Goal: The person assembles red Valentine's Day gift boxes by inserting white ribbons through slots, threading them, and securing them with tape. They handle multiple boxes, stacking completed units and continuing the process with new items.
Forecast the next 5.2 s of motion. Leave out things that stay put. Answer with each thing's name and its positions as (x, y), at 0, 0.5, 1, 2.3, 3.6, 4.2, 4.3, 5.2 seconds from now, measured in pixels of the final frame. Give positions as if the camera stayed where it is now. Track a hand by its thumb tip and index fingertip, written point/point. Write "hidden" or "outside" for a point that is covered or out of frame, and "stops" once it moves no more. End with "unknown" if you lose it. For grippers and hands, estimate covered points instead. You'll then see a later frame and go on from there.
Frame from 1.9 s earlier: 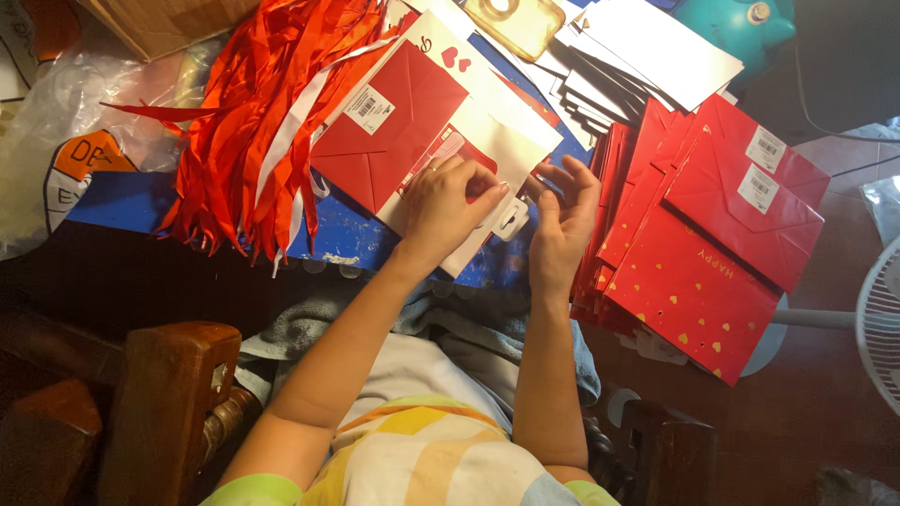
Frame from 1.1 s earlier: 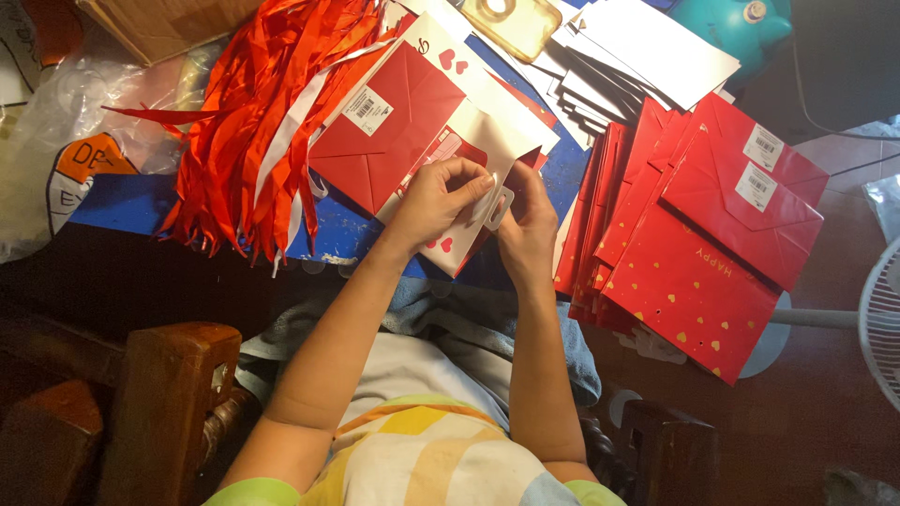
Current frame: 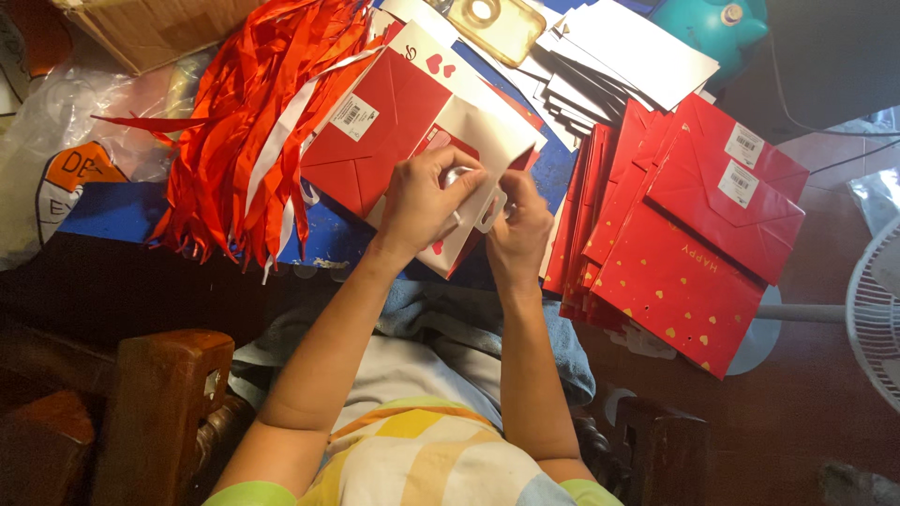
white ribbon: (453, 180) (448, 197) (448, 196) (459, 171) (448, 169) (446, 169) (449, 170) (454, 176)
left hand: (482, 171)/(477, 167) (471, 170)/(468, 174) (453, 167)/(455, 170) (486, 174)/(480, 171) (490, 167)/(486, 163) stops
right hand: (486, 187)/(494, 177) (501, 172)/(496, 171) stops

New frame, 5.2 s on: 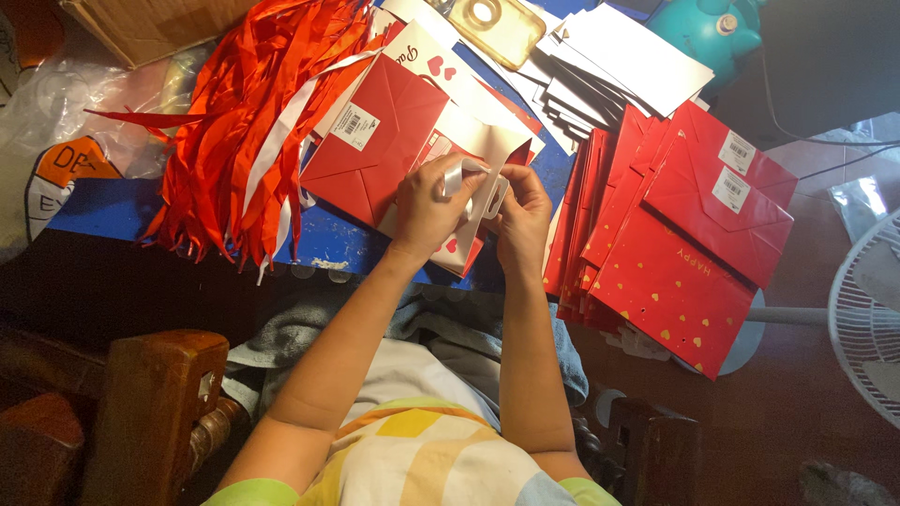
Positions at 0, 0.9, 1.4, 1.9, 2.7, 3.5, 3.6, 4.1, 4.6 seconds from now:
cream and red printed gift bag: (422, 164) (422, 165) (422, 164) (421, 163) (417, 157) (422, 148) stops
white ribbon: (451, 177) (467, 177) (457, 169) (397, 159) (393, 154) (403, 166) (408, 174) (432, 194) (449, 206)
left hand: (486, 173)/(481, 165) (487, 183)/(488, 159) (468, 166)/(456, 156) (483, 236)/(471, 218) (459, 230)/(455, 223) (437, 221)/(434, 209) (437, 222)/(434, 211) (450, 224)/(445, 218) (453, 226)/(446, 222)
right hand: (499, 179)/(496, 175) (493, 176)/(492, 174) (496, 174)/(496, 170) (487, 188)/(498, 166) (467, 227)/(477, 212) (485, 222)/(498, 203) (476, 227)/(486, 203) (462, 229)/(465, 224) (461, 239)/(471, 230)

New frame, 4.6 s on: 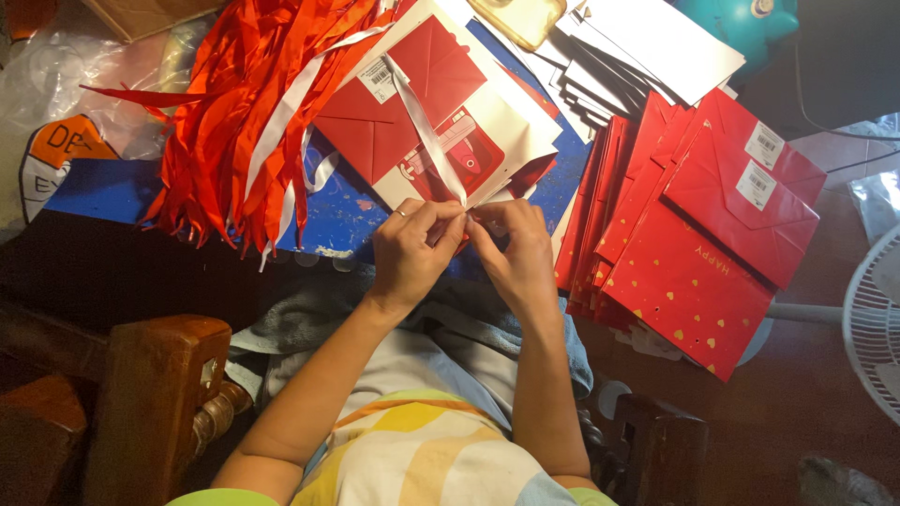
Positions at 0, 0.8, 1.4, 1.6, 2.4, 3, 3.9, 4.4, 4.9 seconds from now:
white ribbon: (458, 194) (463, 203) (469, 222) (474, 244) (478, 266) (477, 275) (474, 281) (470, 288) (462, 294)
left hand: (462, 215)/(455, 211) (461, 215)/(455, 209) (460, 213)/(455, 207) (462, 213)/(456, 207) (462, 216)/(457, 207) (464, 212)/(461, 202) (463, 205)/(471, 196) (467, 208)/(466, 202) (466, 208)/(461, 196)

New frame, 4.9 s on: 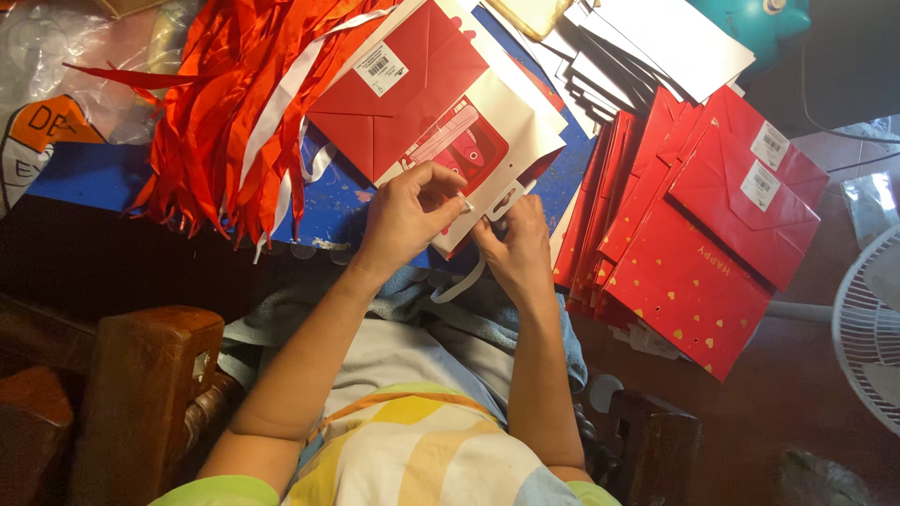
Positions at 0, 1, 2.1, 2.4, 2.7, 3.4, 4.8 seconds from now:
cream and red printed gift bag: (436, 122) (436, 125) (449, 139) stops
white ribbon: (458, 288) (463, 285) (503, 241) (362, 110) (302, 63) (277, 78) (277, 78)
left hand: (466, 201)/(461, 189) (469, 208)/(469, 194) (495, 283)/(531, 271) (309, 148)/(324, 134) (304, 118)/(281, 75) (443, 154)/(430, 115) (450, 163)/(444, 128)
right hand: (473, 218)/(482, 203) (483, 226)/(484, 211) (553, 196)/(570, 150) (481, 41)/outside (453, 42)/(452, 14) (477, 130)/(488, 133) outside

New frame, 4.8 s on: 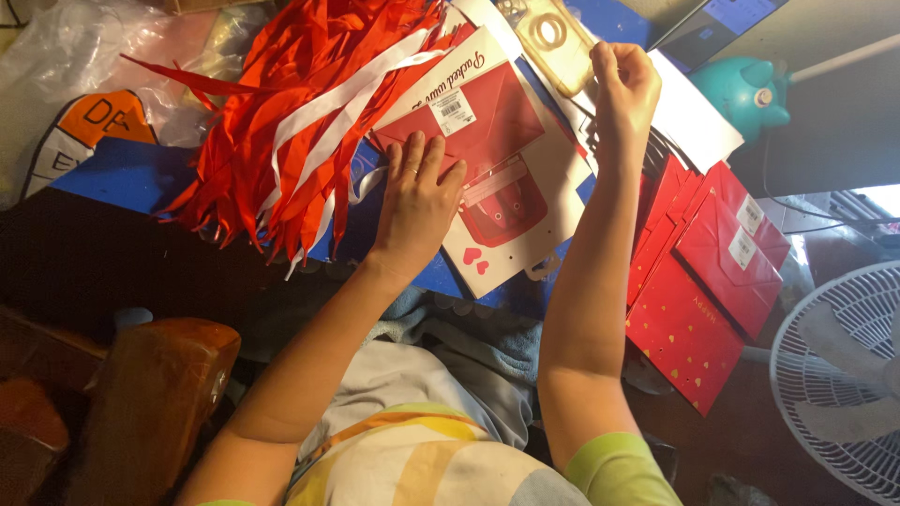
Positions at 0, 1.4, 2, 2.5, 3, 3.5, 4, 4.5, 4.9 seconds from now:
cream and red printed gift bag: (484, 174) (484, 174) (484, 174) (483, 168) (506, 169) (550, 185) (546, 179) (562, 143) (551, 131)
white cardboard insert: hidden hidden hidden hidden hidden hidden hidden (568, 168) (713, 300)
left hand: (462, 192)/(460, 159) (462, 184)/(456, 154) (459, 182)/(456, 154) (520, 271)/(511, 210) (491, 226)/(488, 209) (530, 124)/(537, 123) (511, 130)/(544, 117) (451, 57)/(491, 51) (518, 215)/(534, 192)
right hand: (603, 44)/(600, 58) (588, 50)/(595, 60) (568, 48)/(595, 34) (556, 170)/(556, 167) (514, 250)/(519, 246) (467, 183)/(469, 168) (446, 89)/(445, 61) (551, 240)/(545, 220) (785, 291)/(757, 284)

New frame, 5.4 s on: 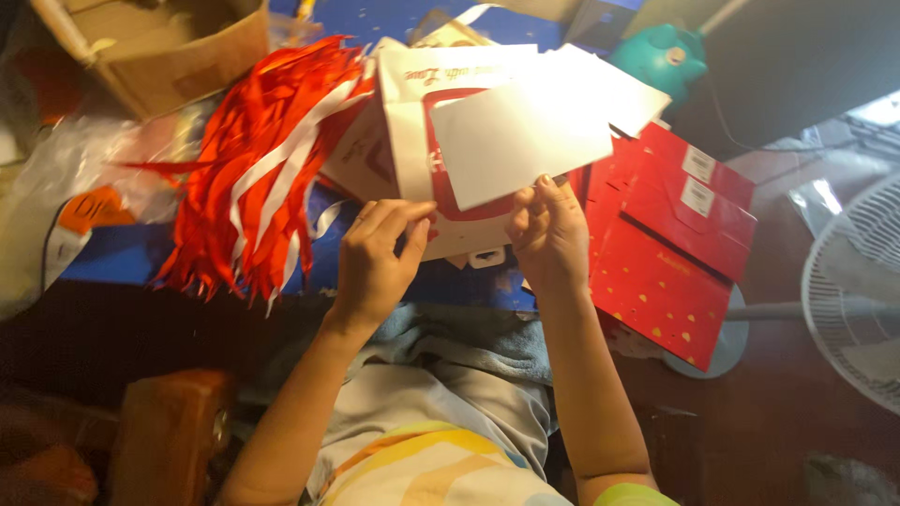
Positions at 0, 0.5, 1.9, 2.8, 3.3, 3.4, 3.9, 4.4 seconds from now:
cream and red printed gift bag: (457, 148) (462, 153) (420, 189) (405, 208) (429, 204) (465, 190) (673, 243) (639, 235)
white cardboard insert: (520, 138) (616, 93) (607, 92) stops
left hand: (424, 223)/(432, 209) (532, 270)/(547, 258) (354, 146)/(330, 99) (356, 158)/(327, 103) (329, 168)/(314, 104) (327, 175)/(335, 95) (621, 186)/(634, 124) (594, 261)/(598, 220)
right hand: (547, 181)/(544, 184) (610, 113)/(602, 108) (483, 146)/(506, 107) (463, 164)/(476, 118) (512, 175)/(498, 133) (549, 181)/(537, 123) (740, 223)/(800, 185) (614, 249)/(642, 221)

